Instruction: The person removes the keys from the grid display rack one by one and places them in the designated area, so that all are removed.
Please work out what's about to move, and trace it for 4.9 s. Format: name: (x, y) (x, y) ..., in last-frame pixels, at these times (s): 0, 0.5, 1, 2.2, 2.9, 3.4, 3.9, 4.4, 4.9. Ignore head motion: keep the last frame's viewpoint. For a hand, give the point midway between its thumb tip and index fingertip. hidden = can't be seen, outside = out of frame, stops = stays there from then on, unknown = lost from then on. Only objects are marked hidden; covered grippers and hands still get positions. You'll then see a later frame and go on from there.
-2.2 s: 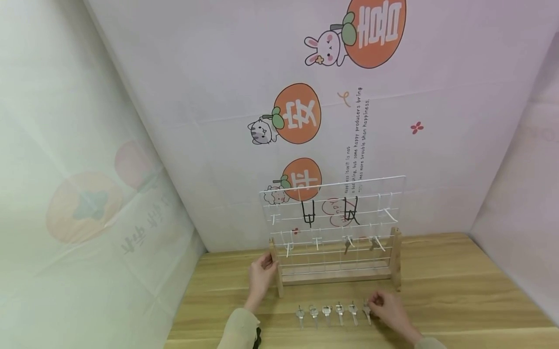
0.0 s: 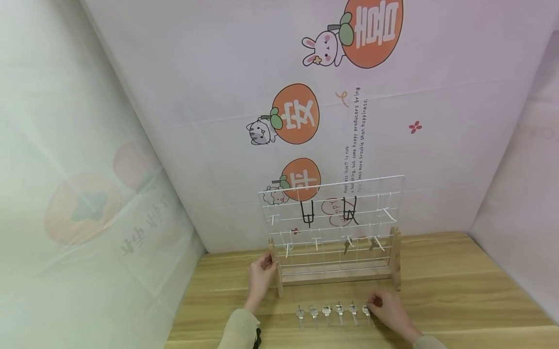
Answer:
right hand: (374, 306) (373, 305) (373, 303) (360, 253) (357, 242) (357, 243) (357, 246) (358, 249) (359, 251)

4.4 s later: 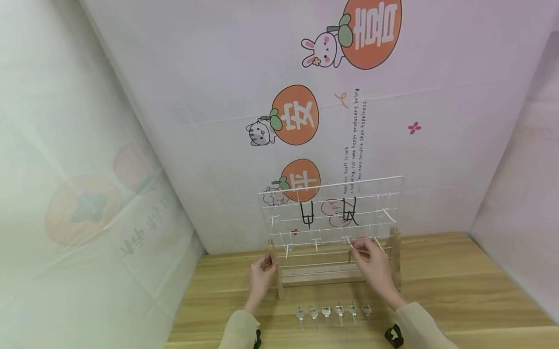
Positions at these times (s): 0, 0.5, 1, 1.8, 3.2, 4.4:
silver key: (350, 253) (351, 256) (354, 263) (374, 288) (381, 310) (379, 310)
right hand: (358, 250) (359, 252) (363, 258) (380, 283) (384, 302) (384, 304)

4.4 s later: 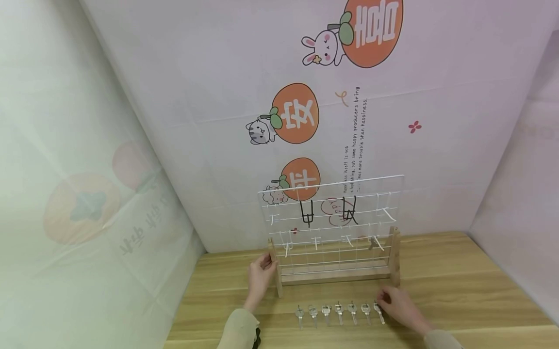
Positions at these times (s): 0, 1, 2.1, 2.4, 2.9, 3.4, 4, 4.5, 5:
silver key: (372, 243) (372, 243) (372, 243) (372, 243) (372, 244) (376, 247) (379, 255) (381, 258) (383, 264)
right hand: (383, 303) (386, 279) (384, 243) (384, 243) (384, 244) (383, 244) (387, 248) (390, 252) (391, 257)

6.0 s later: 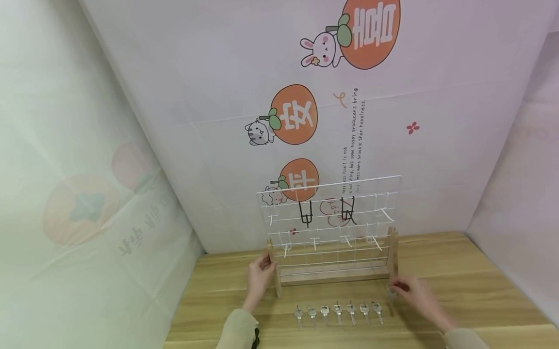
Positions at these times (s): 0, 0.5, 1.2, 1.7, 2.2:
silver key: (391, 296) (391, 304) (391, 308) stops
right hand: (395, 289) (393, 296) stops

